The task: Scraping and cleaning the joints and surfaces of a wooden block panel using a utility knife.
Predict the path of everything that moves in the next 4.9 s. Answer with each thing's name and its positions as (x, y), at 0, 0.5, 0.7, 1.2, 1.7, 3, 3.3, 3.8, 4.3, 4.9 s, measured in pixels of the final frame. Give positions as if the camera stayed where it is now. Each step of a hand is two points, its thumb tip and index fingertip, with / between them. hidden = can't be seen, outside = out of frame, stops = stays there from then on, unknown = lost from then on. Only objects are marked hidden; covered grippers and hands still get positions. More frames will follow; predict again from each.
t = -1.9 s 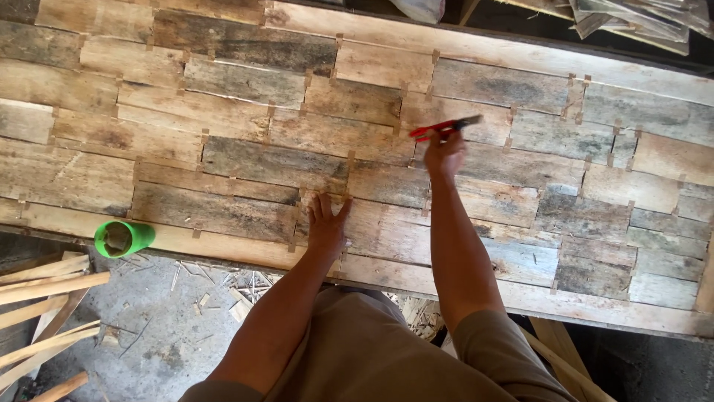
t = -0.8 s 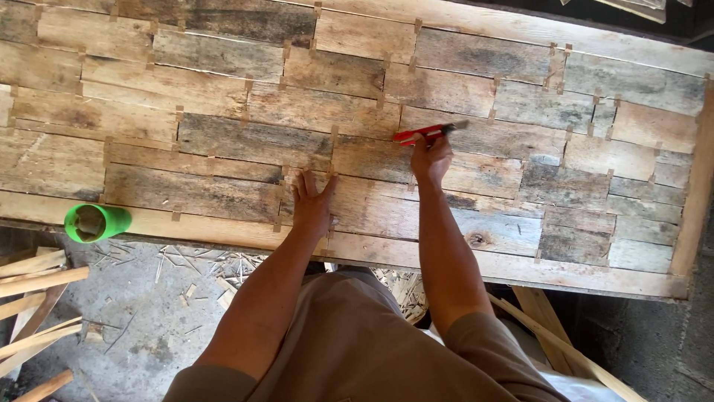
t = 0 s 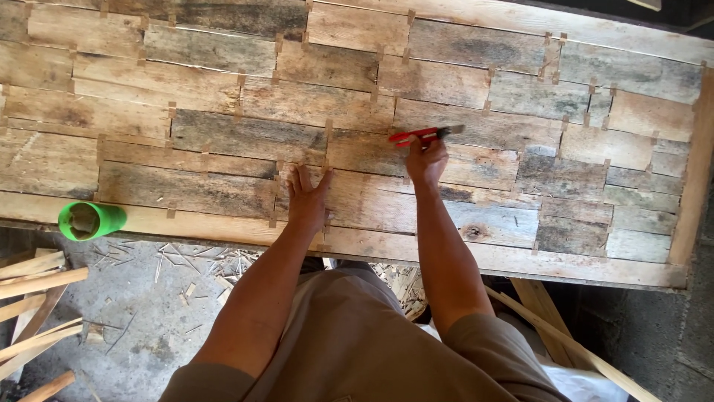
red utility knife: (425, 134) (426, 138) (425, 141) (437, 170) (450, 168) (436, 172) (431, 177) (434, 176) (428, 181) (449, 202)
left hand: (321, 208)/(330, 167) (334, 218)/(328, 183) (344, 234)/(334, 203) (342, 259)/(340, 221) (338, 258)/(338, 221) (334, 255)/(333, 217) (334, 255)/(332, 217) (332, 254)/(332, 216) (331, 252)/(331, 215) (328, 248)/(337, 220)
right hand: (408, 136)/(416, 139) (412, 141)/(419, 146) (412, 146)/(419, 149) (430, 169)/(434, 171) (434, 168)/(439, 169) (420, 174)/(426, 175) (419, 178)/(426, 180) (422, 178)/(427, 180) (420, 185)/(424, 185) (433, 200)/(439, 205)

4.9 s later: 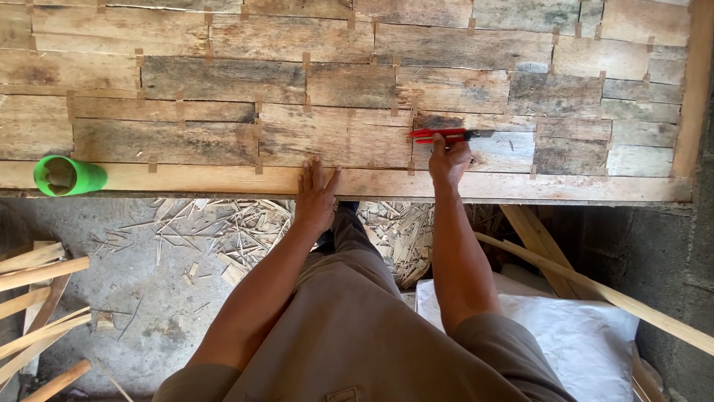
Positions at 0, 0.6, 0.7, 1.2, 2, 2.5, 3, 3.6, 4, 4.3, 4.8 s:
red utility knife: (450, 135) (450, 159) (454, 166) (447, 166) (442, 171) (440, 179) (530, 178) (566, 159) (568, 158) (568, 162) (578, 169)
left hand: (332, 199)/(338, 166) (342, 227)/(340, 180) (342, 230)/(340, 182) (341, 239)/(338, 190) (336, 243)/(335, 195) (337, 242)/(333, 194) (364, 228)/(347, 185) (447, 223)/(454, 182) stops
right hand: (433, 135)/(440, 141) (440, 160)/(444, 161) (439, 164)/(443, 166) (431, 168)/(436, 169) (428, 168)/(435, 170) (427, 179)/(432, 181) (514, 177)/(516, 183) (559, 159)/(564, 164) (559, 158)/(564, 162) (555, 165)/(558, 167) (562, 170)/(565, 177)

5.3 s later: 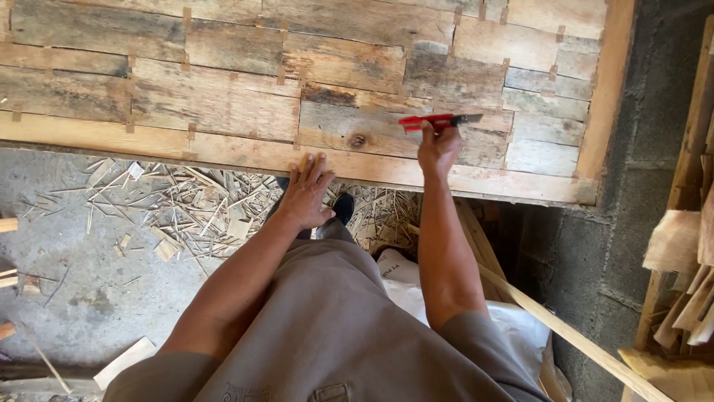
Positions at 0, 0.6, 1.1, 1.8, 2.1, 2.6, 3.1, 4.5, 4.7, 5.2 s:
red utility knife: (440, 121) (392, 100) (398, 104) (423, 62) (428, 51) (424, 46) stops
strip of brown paper tape: hidden hidden hidden hidden hidden hidden hidden (271, 185) (222, 186) (65, 202)
left hand: (331, 215)/(332, 172) (331, 218)/(332, 173) (326, 217)/(330, 171) (324, 212)/(327, 171) (325, 210)/(328, 171) (326, 211)/(331, 171) (326, 211)/(329, 171) (268, 189)/(270, 186) (223, 189)/(223, 188) (47, 199)/(51, 198)
right hand: (425, 120)/(426, 123) (383, 99)/(390, 103) (384, 101)/(391, 105) (422, 81)/(429, 75) (418, 74)/(439, 64) (369, 57)/(373, 45) (371, 58)/(368, 53) (268, 189)/(271, 181) (220, 189)/(224, 184) (72, 197)/(78, 194)

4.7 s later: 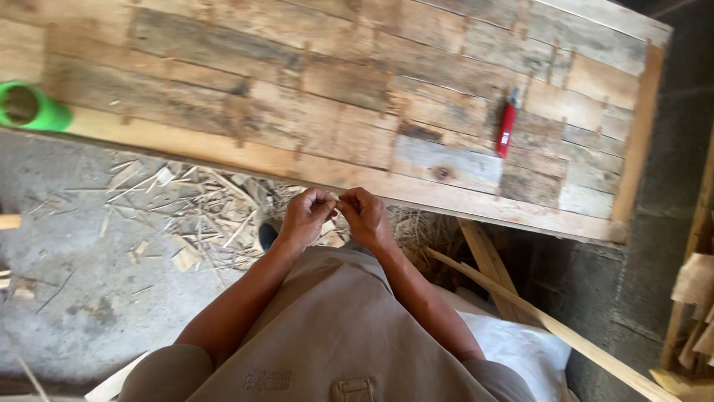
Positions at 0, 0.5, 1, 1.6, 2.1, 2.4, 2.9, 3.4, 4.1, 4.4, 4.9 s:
strip of brown paper tape: (336, 201) (188, 201) (79, 163) (19, 97) (38, 87) (48, 89) (43, 86) (46, 90) outside (10, 87) (11, 84)
left hand: (332, 204)/(332, 203) (173, 197)/(176, 196) (58, 164)/(57, 163) outside (44, 89)/(16, 95) (51, 90)/(27, 98) (39, 86)/(26, 97) (49, 88)/(24, 95) outside outside outside
right hand: (340, 204)/(342, 200) (195, 197)/(199, 195) (91, 160)/(96, 159) (39, 97)/(38, 88) (39, 82)/(44, 62) (37, 85)/(40, 65) (39, 83)/(36, 64) (32, 86)/(38, 68) (19, 83)/(17, 64) (20, 84)/(18, 65) (27, 83)/(25, 64)

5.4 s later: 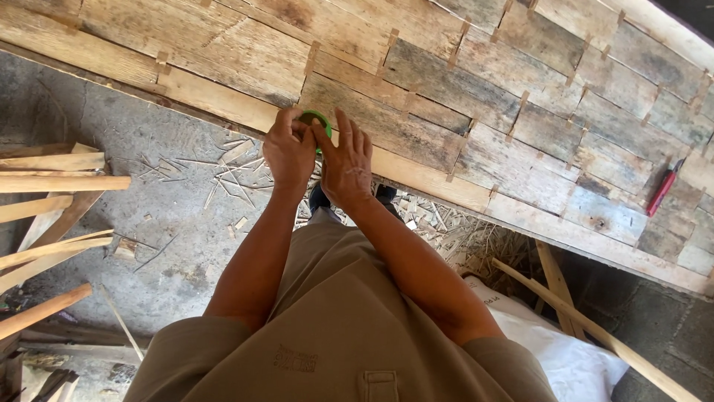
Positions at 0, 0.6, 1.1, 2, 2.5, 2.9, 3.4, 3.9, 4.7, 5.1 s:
strip of brown paper tape: (309, 132) (307, 133) (348, 142) (482, 142) (474, 134) (468, 135) (468, 136) (468, 133) stops
left hand: (309, 126)/(300, 110) (308, 129)/(295, 108) (346, 140)/(335, 121) (456, 162)/(459, 139) (459, 170)/(460, 134) (462, 165)/(466, 130) (458, 165)/(461, 129) stops
right hand: (328, 155)/(318, 120) (335, 165)/(317, 125) (352, 145)/(357, 134) (482, 145)/(480, 148) (471, 137)/(471, 140) (466, 137)/(467, 141) (471, 137)/(473, 140) (464, 135)/(471, 141) stops

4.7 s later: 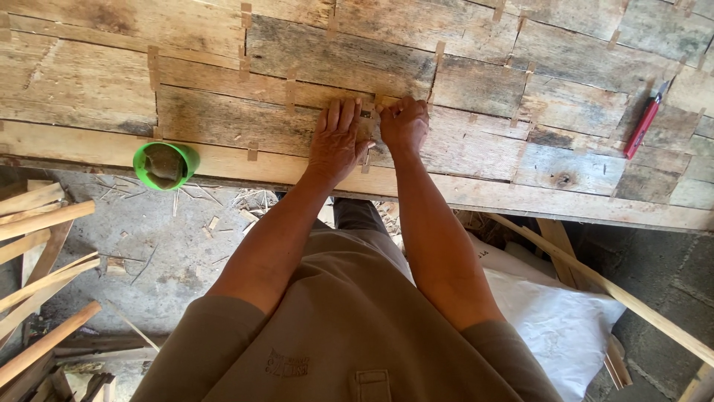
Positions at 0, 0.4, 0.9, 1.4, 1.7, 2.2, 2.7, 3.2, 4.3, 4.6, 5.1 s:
red utility knife: (645, 123) (645, 123) (645, 123) (645, 123) (645, 123) (645, 123) (645, 123) (645, 123) (645, 123) (645, 123) (622, 126)
left hand: (374, 145)/(356, 97) (372, 148)/(359, 103) (374, 145)/(363, 101) (371, 143)/(364, 99) (371, 144)/(356, 98) (369, 146)/(346, 100) (333, 185)/(307, 146) (309, 214)/(284, 184) (288, 279)/(285, 288) (337, 237)/(348, 239) (406, 181)/(368, 203)
right hand: (380, 110)/(393, 114) (381, 109)/(391, 114) (379, 106)/(395, 109) (375, 106)/(396, 109) (376, 106)/(394, 108) (379, 106)/(393, 110) (391, 117)/(396, 116) (403, 219)/(409, 189) (572, 202)/(592, 198) (608, 160)/(629, 156) (604, 145)/(619, 145)

